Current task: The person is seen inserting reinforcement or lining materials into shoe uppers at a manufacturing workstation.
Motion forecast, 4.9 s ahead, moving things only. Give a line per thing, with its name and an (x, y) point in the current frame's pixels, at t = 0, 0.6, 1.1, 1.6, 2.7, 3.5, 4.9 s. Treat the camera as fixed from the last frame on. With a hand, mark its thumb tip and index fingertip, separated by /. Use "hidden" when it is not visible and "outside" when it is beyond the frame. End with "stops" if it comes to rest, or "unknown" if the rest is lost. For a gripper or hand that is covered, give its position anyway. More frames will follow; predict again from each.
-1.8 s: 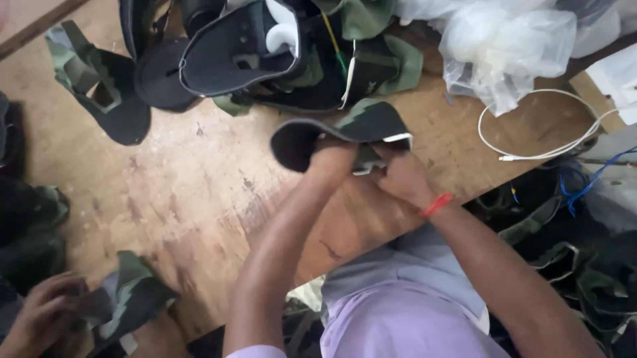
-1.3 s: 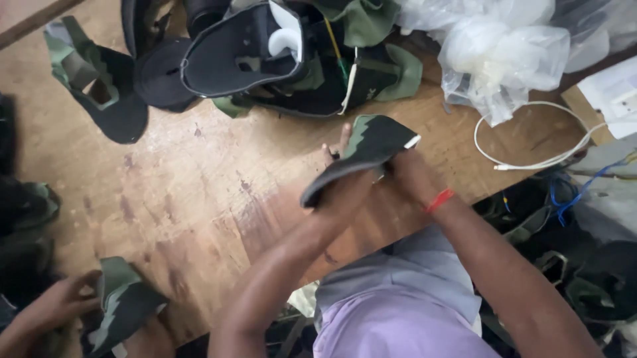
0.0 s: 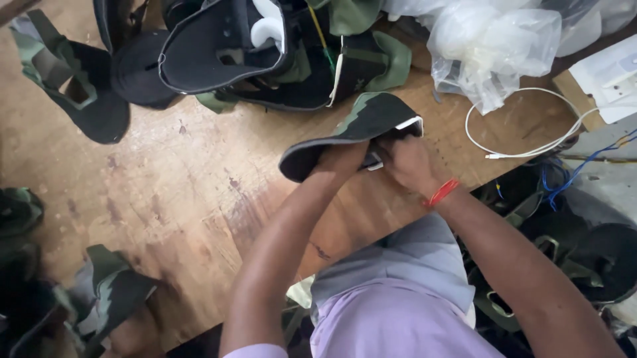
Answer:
black and green shoe upper: (356, 129) (358, 144) (368, 135) (349, 145) (382, 153) (400, 143) (398, 139)
left hand: (368, 126)/(368, 116) (353, 159)/(355, 136) (360, 167)/(368, 144) (392, 179)/(402, 153) (384, 177)/(367, 141) (360, 162)/(361, 148) (362, 172)/(370, 152)
right hand: (380, 151)/(378, 144) (371, 197)/(374, 163) (379, 159)/(373, 146) (384, 134)/(377, 102) (361, 196)/(342, 182) (387, 161)/(375, 137) (391, 152)/(380, 133)

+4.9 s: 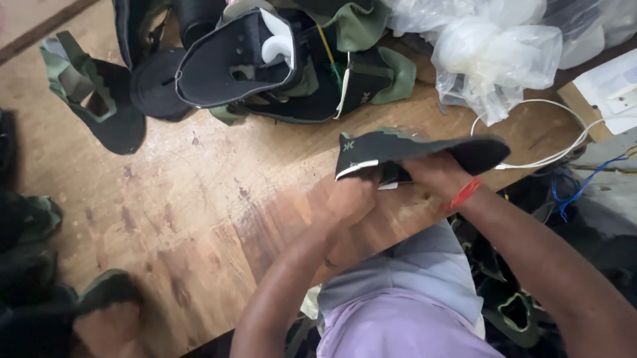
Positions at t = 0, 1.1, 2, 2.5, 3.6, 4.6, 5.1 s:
black and green shoe upper: (408, 151) (421, 150) (483, 186) hidden hidden hidden hidden
black and green shoe upper: (96, 97) (96, 97) (96, 97) (55, 78) (224, 196) (424, 227) (393, 228)
left hand: (373, 184)/(381, 164) (399, 224)/(398, 183) (403, 201)/(424, 168) (100, 90)/(93, 79) (264, 188)/(257, 205) (347, 155)/(346, 119) (336, 111)/(355, 79)
right hand: (401, 164)/(390, 145) (418, 164)/(408, 141) (356, 242)/(349, 233) (335, 213)/(332, 187) (335, 205)/(340, 169) (454, 190)/(453, 159) (428, 182)/(420, 143)

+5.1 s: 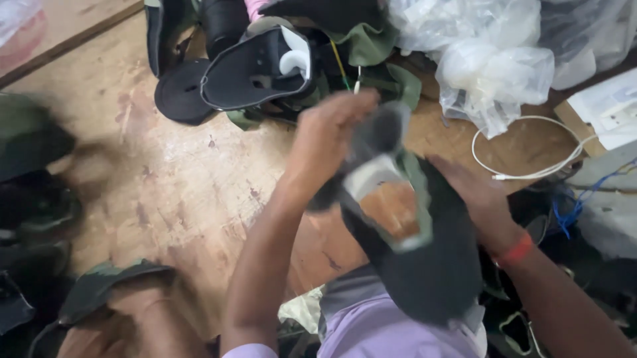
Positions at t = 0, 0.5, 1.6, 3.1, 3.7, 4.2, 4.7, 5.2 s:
black and green shoe upper: (403, 224) (367, 152) (399, 145) (404, 138) (405, 152) (402, 148) (385, 138) (381, 144)
left hand: (352, 125)/(371, 97) (373, 182)/(385, 158) (375, 188)/(378, 165) (399, 182)/(393, 165) (405, 173)/(403, 158) (402, 176)/(395, 169) (372, 156)/(375, 147) (377, 183)/(385, 165)
right hand: (437, 195)/(429, 158) (414, 183)/(432, 195) (404, 170)/(409, 156) (387, 156)/(394, 163) (402, 154)/(395, 146) (399, 167)/(393, 162) (409, 184)/(395, 163) (401, 173)/(402, 170)

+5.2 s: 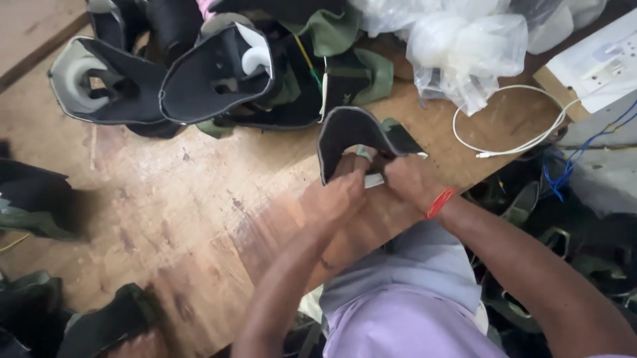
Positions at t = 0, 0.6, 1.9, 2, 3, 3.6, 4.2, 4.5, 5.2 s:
black and green shoe upper: (363, 141) (373, 134) (380, 152) (381, 152) (391, 147) (335, 155) (351, 151) (352, 153) (352, 159)
left hand: (364, 183)/(370, 163) (366, 159)/(372, 141) (367, 190)/(371, 164) (366, 193)/(370, 166) (361, 171)/(363, 154) (343, 173)/(344, 155) (363, 162)/(362, 149) (361, 159)/(363, 143) (355, 172)/(356, 149)
right hand: (387, 168)/(388, 165) (391, 167)/(380, 154) (390, 186)/(384, 162) (397, 181)/(395, 165) (360, 173)/(355, 147) (365, 171)/(360, 157) (379, 162)/(372, 149) (377, 161)/(372, 150) (383, 183)/(377, 171)

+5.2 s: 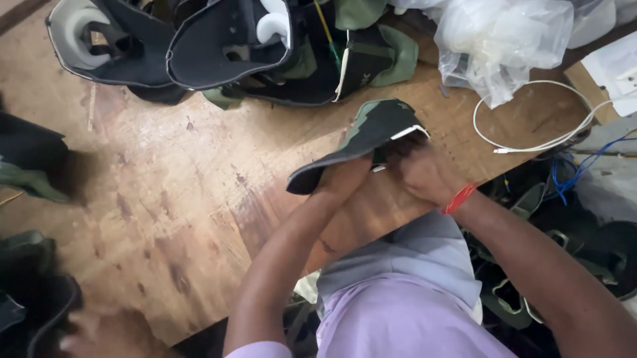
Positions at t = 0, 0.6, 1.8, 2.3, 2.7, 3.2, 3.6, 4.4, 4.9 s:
black and green shoe upper: (363, 139) (364, 138) (358, 140) (372, 129) (414, 132) (421, 138) (416, 132) (420, 141) (416, 145)
left hand: (365, 153)/(368, 129) (364, 158)/(371, 134) (387, 193)/(399, 163) (393, 155)/(376, 127) (369, 145)/(371, 125) (380, 149)/(386, 122) (377, 150)/(376, 137) (377, 177)/(383, 156) (401, 187)/(395, 149)
right hand: (395, 167)/(389, 154) (370, 200)/(374, 156) (393, 162)/(384, 141) (391, 174)/(389, 167) (394, 144)/(388, 127) (414, 154)/(392, 127) (397, 144)/(395, 125) (418, 156)/(398, 134) (413, 185)/(397, 165)

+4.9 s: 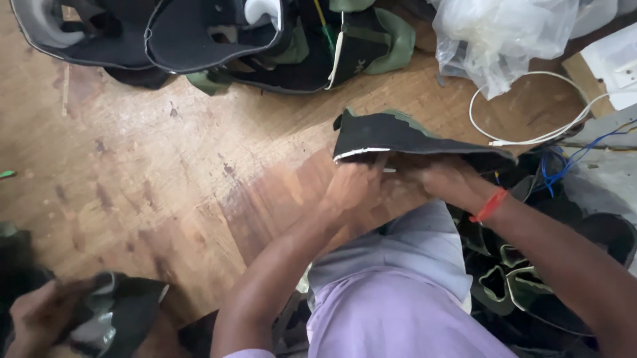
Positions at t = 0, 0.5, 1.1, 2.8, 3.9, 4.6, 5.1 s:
black and green shoe upper: (408, 139) (414, 134) (389, 131) (522, 231) hidden hidden hidden
black and green shoe upper with pale heel lining: (80, 28) (80, 28) (80, 28) (80, 28) (40, 20) hidden hidden
left hand: (393, 182)/(387, 143) (399, 215)/(401, 168) (383, 178)/(385, 156) (141, 281)/(117, 267) (93, 77)/(68, 85) outside (76, 129)/(31, 126)
right hand: (405, 179)/(389, 160) (414, 144)/(401, 128) (342, 174)/(344, 148) (500, 213)/(499, 201) (372, 186)/(364, 167) (371, 192)/(372, 171) (409, 176)/(390, 167)

